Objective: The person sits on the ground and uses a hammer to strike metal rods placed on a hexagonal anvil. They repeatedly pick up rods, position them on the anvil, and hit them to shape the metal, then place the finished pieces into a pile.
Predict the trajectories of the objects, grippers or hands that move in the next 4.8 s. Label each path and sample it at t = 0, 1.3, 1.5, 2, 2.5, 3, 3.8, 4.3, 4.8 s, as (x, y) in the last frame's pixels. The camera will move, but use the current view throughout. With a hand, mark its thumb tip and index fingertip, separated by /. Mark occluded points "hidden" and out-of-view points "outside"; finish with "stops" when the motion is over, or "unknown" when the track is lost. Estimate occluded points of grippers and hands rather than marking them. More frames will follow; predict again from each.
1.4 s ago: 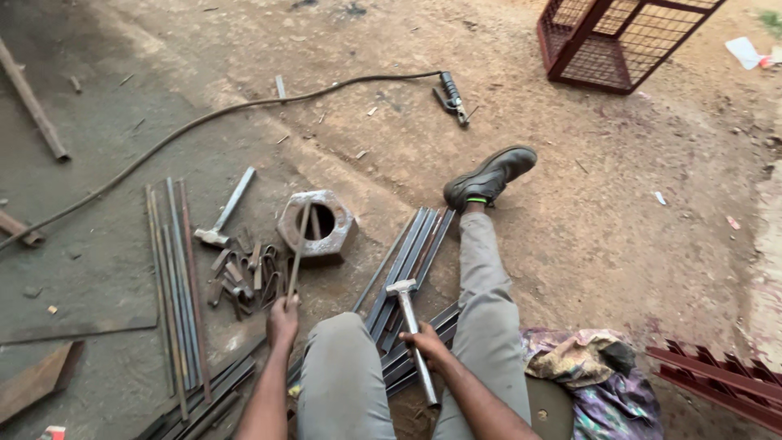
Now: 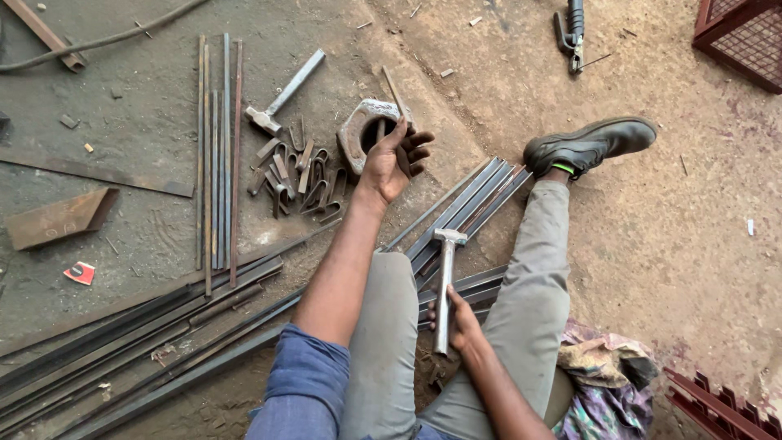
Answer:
steel hammer with pipe handle: (445, 286) (440, 178) (422, 172) (422, 154) (469, 76) (459, 225) (475, 279) (486, 273) (491, 273)
thin metal rod: (396, 100) (387, 137) (392, 150) (378, 178) (377, 180) (347, 187) hidden hidden hidden
left hand: (400, 120)/(410, 131) (365, 197)/(367, 210) (370, 211)/(369, 226) (354, 242)/(356, 255) (355, 248)/(356, 260) (334, 243)/(332, 253) (311, 168)/(303, 152) (420, 214)/(410, 199) (409, 241)/(394, 221)
right hand: (450, 286)/(433, 293) (448, 225)/(448, 227) (434, 207)/(441, 202) (430, 188)/(434, 186) (453, 136)/(451, 141) (465, 242)/(454, 250) (458, 288)/(458, 293) (474, 304)/(473, 285) (506, 283)/(487, 289)

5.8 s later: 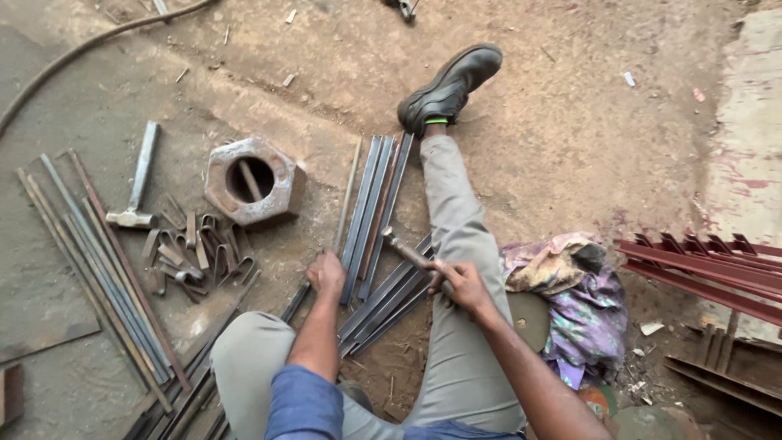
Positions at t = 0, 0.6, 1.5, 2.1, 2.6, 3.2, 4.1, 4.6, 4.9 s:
steel hammer with pipe handle: (415, 258) (413, 258) (421, 264) (430, 277) (427, 284) (405, 267) (343, 227) (342, 240) (352, 233)
thin metal rod: (347, 205) (308, 161) (251, 161) (258, 155) (256, 162) (258, 155) (275, 170) (255, 165) (267, 173)
left hand: (334, 259)/(330, 254) (325, 226)/(324, 219) (253, 197)/(277, 188) (268, 188)/(287, 180) (260, 187)/(286, 184) (278, 240)/(295, 249) (285, 237)/(303, 247) (259, 189)/(284, 195) (271, 192)/(289, 199)
right hand: (439, 262)/(424, 269) (429, 256)/(416, 265) (438, 265)/(428, 278) (457, 276)/(445, 294) (444, 299)/(440, 287) (408, 326)/(415, 322) (364, 258)/(370, 244) (360, 267)/(367, 250) (378, 261)/(377, 278)

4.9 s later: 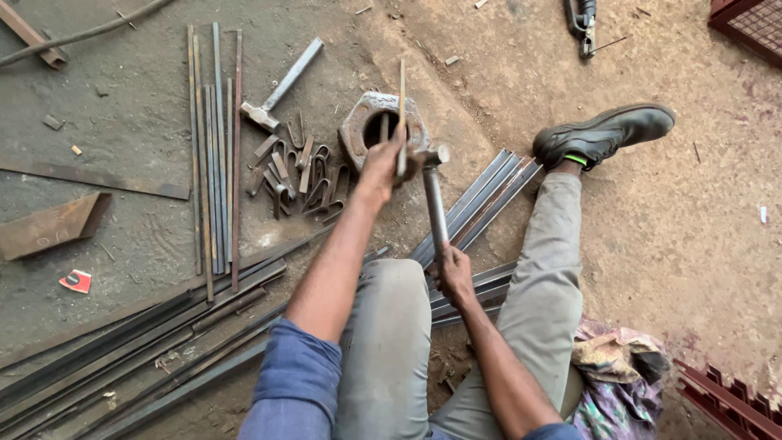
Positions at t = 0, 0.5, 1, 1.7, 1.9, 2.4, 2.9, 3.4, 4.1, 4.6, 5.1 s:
steel hammer with pipe handle: (435, 208) (446, 160) (488, 76) (412, 182) (423, 195) (572, 75) (445, 145) (441, 227) (439, 225) (465, 193) (419, 168)
thin metal rod: (402, 116) (382, 148) (374, 173) (377, 59) (349, 124) (370, 165) (367, 169) (390, 109) (403, 94) (383, 116) (382, 150)
left hand: (403, 133)/(413, 147) (359, 214)/(364, 229) (349, 248)/(355, 263) (347, 190)/(351, 185) (348, 167)/(350, 156) (348, 232)/(348, 244) (348, 235)/(346, 250) (391, 141)/(409, 153) (404, 110)/(420, 125) (369, 194)/(382, 205) (361, 217)/(366, 220)
right hand: (446, 244)/(435, 258) (450, 203)/(446, 198) (475, 149)/(461, 141) (421, 217)/(417, 230) (432, 218)/(418, 237) (543, 162)/(517, 136) (443, 183)/(447, 188) (442, 258)/(450, 265) (441, 258)/(443, 271) (467, 242)/(459, 249) (424, 210)/(426, 214)

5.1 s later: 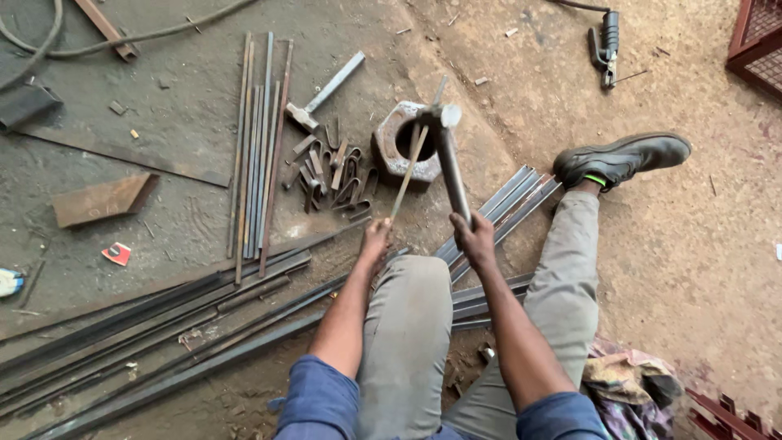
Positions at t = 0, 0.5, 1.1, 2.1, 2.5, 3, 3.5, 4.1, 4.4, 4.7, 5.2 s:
steel hammer with pipe handle: (451, 174) (467, 131) (477, 98) (469, 252) (489, 274) (494, 284) (527, 278) (552, 252) (551, 246) (558, 241) (575, 251)
thin metal rod: (414, 156) (404, 169) (399, 176) hidden hidden hidden hidden hidden hidden hidden hidden
rusty angle iron: (513, 209) (513, 209) (513, 209) (513, 209) (513, 209) (513, 209) (513, 209) (513, 209) (513, 209) (510, 232) (513, 248)
left hand: (387, 218)/(392, 223) (370, 233)/(372, 253) (365, 240)/(366, 261) (298, 195)/(280, 184) (445, 224)/(437, 214) (431, 282)/(421, 260) (455, 262)/(455, 254) (460, 246)/(457, 247) (458, 257)/(455, 253) (463, 263)/(459, 251) (452, 279)/(446, 260)
right hand: (453, 214)/(454, 218) (465, 183)/(466, 192) (476, 153)/(469, 165) (477, 271)/(469, 290) (487, 284)/(485, 297) (502, 307)/(520, 290) (575, 270)/(559, 279) (597, 241)/(580, 247) (598, 235)/(583, 251) (581, 229)/(576, 243) (612, 242)/(600, 253)

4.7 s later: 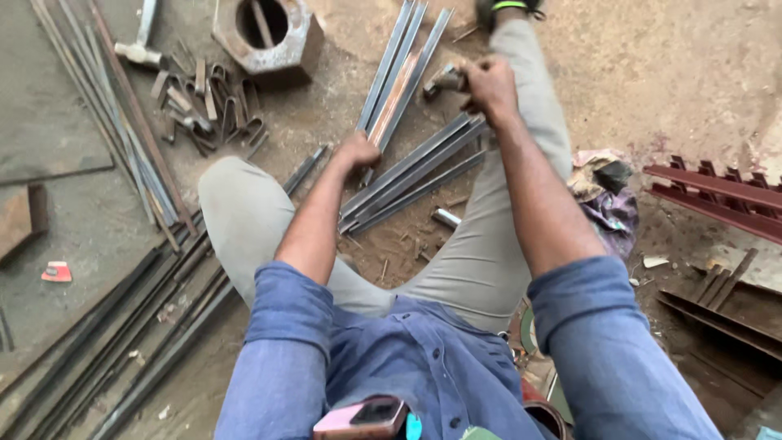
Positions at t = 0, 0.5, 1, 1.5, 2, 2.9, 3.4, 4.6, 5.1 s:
steel hammer with pipe handle: (464, 81) (486, 82) (509, 79) (472, 14) stops
rusty angle iron: (390, 105) (394, 125) (403, 142) (412, 123) (429, 123) stops
bunch of short grey angle irons: (412, 175) (412, 175) (412, 175) (410, 173) (400, 181) (387, 188) (394, 181) (466, 175) (467, 142)
left hand: (373, 158)/(367, 146) (366, 182)/(353, 165) (361, 184)/(357, 167) (369, 173)/(360, 150) (393, 181)/(395, 158) (386, 187)/(382, 179) (399, 206)/(384, 173) (431, 165)/(437, 150) (460, 144)/(453, 122)
right hand: (460, 61)/(463, 82) (496, 61)/(490, 80) (494, 81)/(496, 75) (414, 182)/(418, 182) (408, 177)/(410, 180) (400, 177)/(410, 182) (395, 169)/(395, 172) (437, 176)/(449, 149) (445, 144)/(451, 125)

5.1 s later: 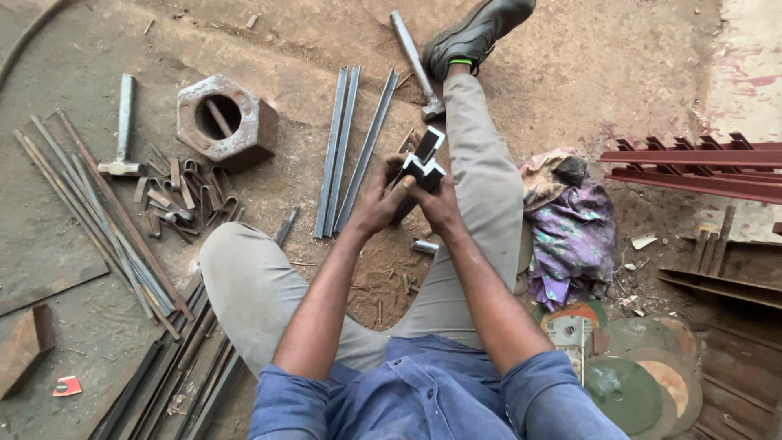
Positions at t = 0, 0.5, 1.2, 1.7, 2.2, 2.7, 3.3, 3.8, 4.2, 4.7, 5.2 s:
rusty angle iron: (398, 153) (398, 153) (398, 153) (398, 153) (398, 153) (398, 153) (398, 153) (398, 153) (398, 153) (384, 139) (370, 84)
bunch of short grey angle irons: (418, 174) (410, 198) (417, 209) (399, 230) (416, 233) (410, 222) (410, 197) (410, 197) (412, 207) (402, 175) (390, 136)
long grey angle iron: hidden hidden (421, 176) (400, 168) (379, 161) (358, 130) (371, 137) (354, 135) (343, 138) stops
left hand: (411, 177)/(404, 159) (374, 182)/(411, 189) (379, 206)/(410, 188) (398, 198)/(408, 198) (394, 156)/(387, 152) (371, 138)/(345, 106) (373, 197)/(338, 164) (356, 188)/(332, 168) (372, 186)/(359, 182) (397, 224)/(377, 201) (385, 176)/(369, 153)
right hand: (403, 179)/(406, 161) (385, 213)/(413, 172) (390, 215)/(416, 195) (378, 234)/(386, 211) (386, 239)/(388, 225) (406, 192)/(411, 196) (390, 169)/(411, 154) (345, 139)/(375, 126) (425, 187)/(446, 189) (401, 190)/(410, 181) (413, 126)/(431, 98)

